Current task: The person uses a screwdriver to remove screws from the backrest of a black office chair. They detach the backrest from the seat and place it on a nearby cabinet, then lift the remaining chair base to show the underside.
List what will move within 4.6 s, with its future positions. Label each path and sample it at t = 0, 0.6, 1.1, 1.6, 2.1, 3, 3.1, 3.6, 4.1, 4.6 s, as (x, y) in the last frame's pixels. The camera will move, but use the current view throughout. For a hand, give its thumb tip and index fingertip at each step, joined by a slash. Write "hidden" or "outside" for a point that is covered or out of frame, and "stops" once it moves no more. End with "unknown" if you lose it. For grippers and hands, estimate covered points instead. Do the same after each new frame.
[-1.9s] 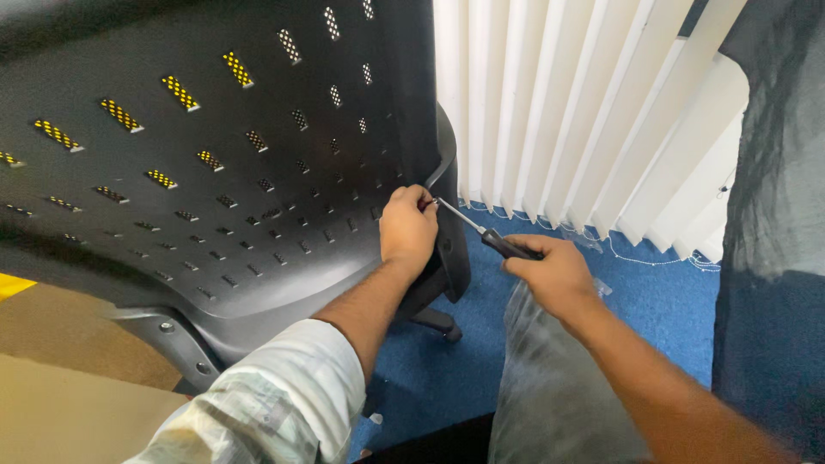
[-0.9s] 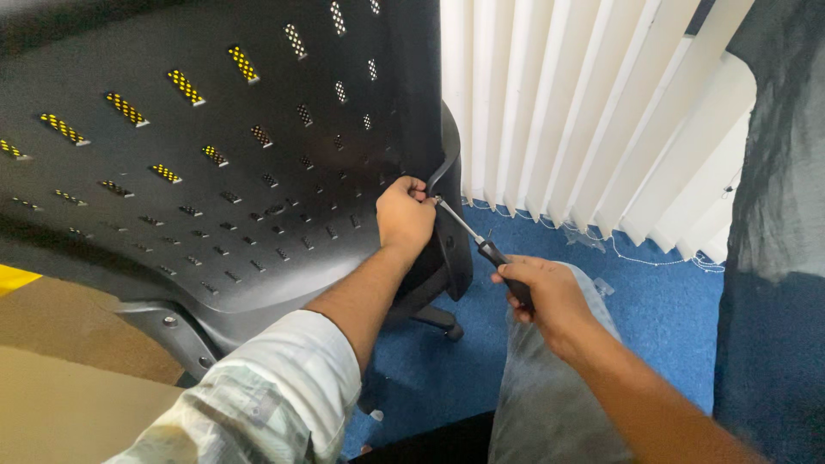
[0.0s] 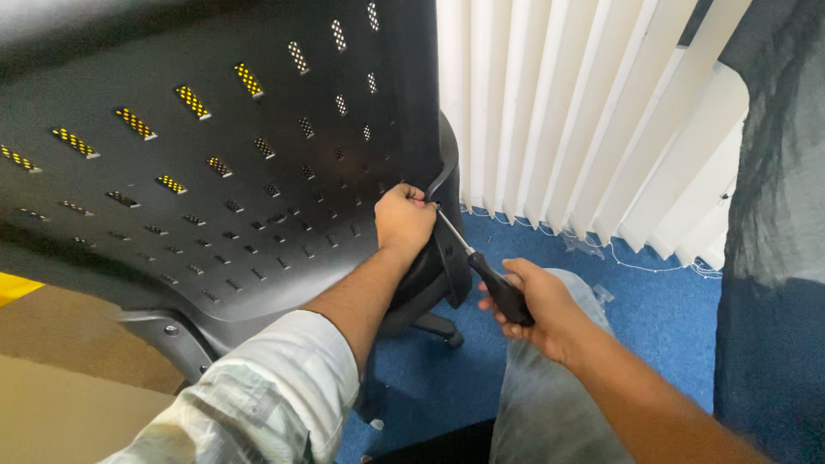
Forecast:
left hand: (432, 205)/(421, 200) (433, 203)/(420, 201) (429, 201)/(420, 197) (433, 194)/(438, 187) (435, 172)/(433, 154) (438, 173)/(431, 163) (435, 173)/(429, 164) stops
right hand: (508, 265)/(485, 289) (509, 259)/(487, 284) (494, 260)/(490, 288) (487, 274)/(482, 272) (484, 269)/(480, 284) (496, 266)/(471, 285) (494, 274)/(474, 285) (491, 271)/(468, 284) stops

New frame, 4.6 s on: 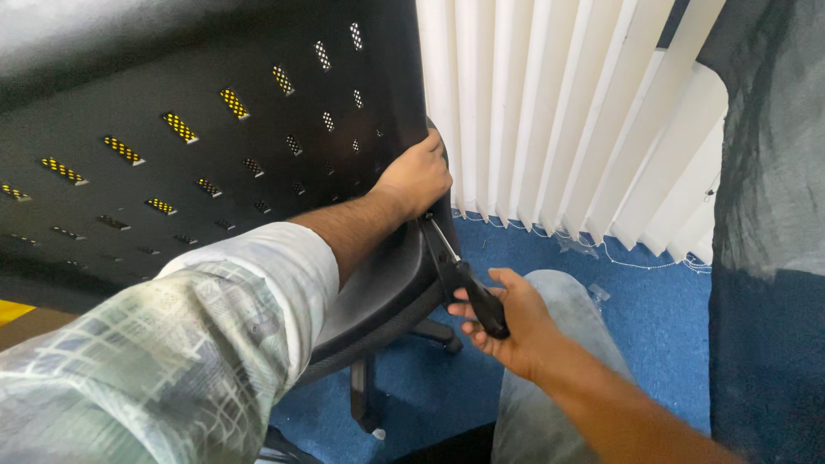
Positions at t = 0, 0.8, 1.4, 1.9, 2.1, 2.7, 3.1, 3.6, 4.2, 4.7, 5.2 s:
black-handled screwdriver: (465, 272) (465, 270) (461, 269) (465, 275) (465, 277) (480, 269) (475, 223) (455, 193) (464, 220) (461, 267) (464, 267)
left hand: (430, 186)/(423, 180) (430, 186)/(422, 179) (429, 190)/(428, 176) (421, 223)/(427, 220) (417, 228)/(425, 227) (425, 218)/(428, 216) (424, 211)/(424, 207) (409, 215)/(408, 201) (412, 215)/(417, 207) stops
right hand: (490, 275)/(462, 297) (468, 281)/(467, 282) (466, 280)/(468, 302) (471, 284)/(469, 299) (473, 285)/(470, 299) (488, 277)/(477, 282) (460, 239)/(463, 244) (429, 208)/(435, 216) (458, 239)/(453, 234) (477, 280)/(463, 292) (489, 280)/(462, 283)

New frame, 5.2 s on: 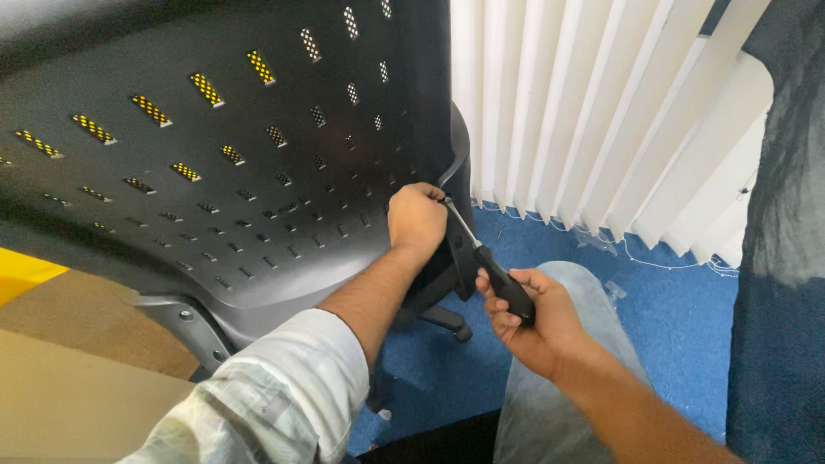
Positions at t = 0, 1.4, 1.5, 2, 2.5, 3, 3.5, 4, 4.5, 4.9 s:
black-handled screwdriver: (487, 259) (492, 261) (492, 259) (515, 255) (478, 192) (471, 191) stops
left hand: (434, 200)/(441, 194) (431, 208)/(442, 191) (438, 204)/(449, 192) (438, 206)/(444, 201) (427, 192)/(434, 178) (446, 162)/(444, 144) (456, 153)/(451, 141) (450, 157)/(442, 144) (442, 162)/(436, 141) (446, 155)/(437, 143)
right hand: (513, 273)/(485, 275) (497, 278)/(493, 277) (497, 284)/(497, 275) (504, 269)/(503, 270) (443, 196)/(450, 205) (436, 191)/(447, 203) (438, 195)/(449, 204) stops

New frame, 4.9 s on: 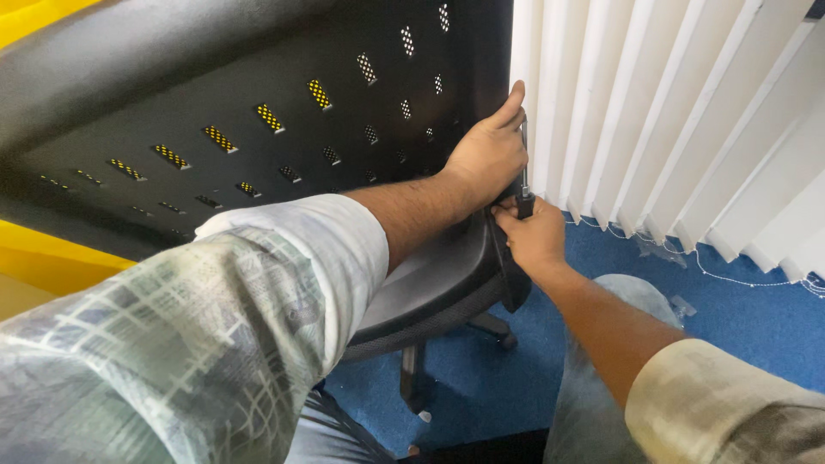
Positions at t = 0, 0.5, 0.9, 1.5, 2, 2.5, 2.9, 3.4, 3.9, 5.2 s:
black-handled screwdriver: (525, 202) (526, 205) (536, 207) (522, 195) (520, 192) (518, 190) (522, 191) (545, 194) (542, 205) (523, 203)
left hand: (501, 166)/(492, 153) (499, 167)/(495, 150) (501, 179)/(499, 164) (487, 206)/(484, 205) (489, 201)/(478, 195) (489, 205)/(482, 197) (484, 204)/(481, 195) (500, 210)/(494, 204) (493, 201)/(488, 202) (490, 201)/(488, 215)
right hand: (495, 208)/(501, 213) (496, 210)/(505, 215) (504, 213)/(511, 210) (495, 203)/(507, 206) (491, 201)/(504, 203) (494, 198)/(501, 200) (493, 199)/(507, 201) (511, 196)/(512, 199) (510, 209)/(510, 215) (498, 210)/(502, 226)

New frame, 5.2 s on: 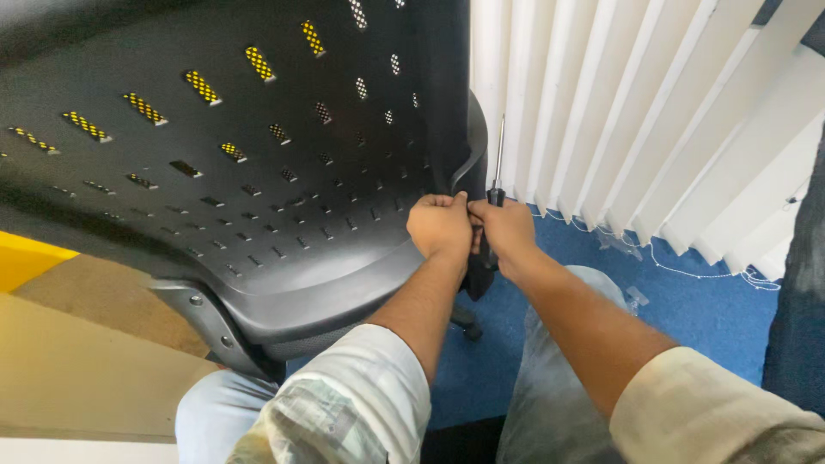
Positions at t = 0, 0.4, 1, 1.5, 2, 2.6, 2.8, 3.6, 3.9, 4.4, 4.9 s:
black-handled screwdriver: (495, 196) (497, 190) (496, 182) (490, 186) (484, 185) (518, 199) (522, 200) (495, 189) (489, 185) (509, 185) (508, 187)
small metal screw: hidden hidden hidden hidden hidden hidden hidden hidden (460, 198) (476, 202) (472, 201)
left hand: (463, 194)/(461, 208) (456, 195)/(447, 194) (470, 195)/(457, 197) (457, 197)/(453, 196) (455, 196)/(448, 194) (479, 201)/(475, 197) (479, 205)/(471, 197) (458, 199)/(459, 204) (455, 200)/(453, 202) (465, 198)/(460, 196) (471, 192)/(466, 197)
right hand: (471, 203)/(474, 219) (473, 185)/(470, 199) (468, 197)/(473, 206) (462, 193)/(472, 200) (461, 190)/(471, 195) (495, 200)/(490, 207) (496, 201)/(491, 204) (470, 199)/(467, 199) (463, 197)/(473, 202) (482, 189)/(479, 193) (481, 194)/(471, 202)

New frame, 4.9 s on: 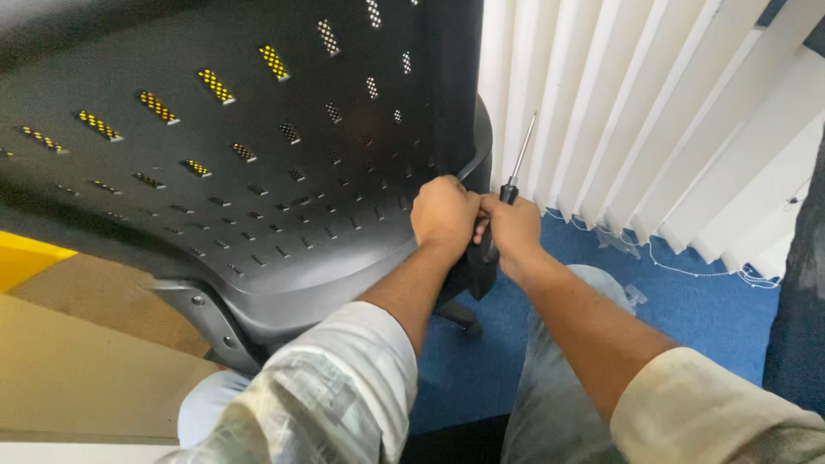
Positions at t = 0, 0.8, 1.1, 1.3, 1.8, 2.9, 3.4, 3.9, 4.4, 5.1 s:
left hand: (472, 197)/(467, 201) (456, 204)/(460, 203) (476, 199)/(470, 202) (474, 202)/(470, 200) (467, 203)/(464, 208) (467, 199)/(466, 202) (475, 206)/(463, 208) (473, 203)/(469, 202) (472, 198)/(463, 200) (478, 203)/(473, 200)

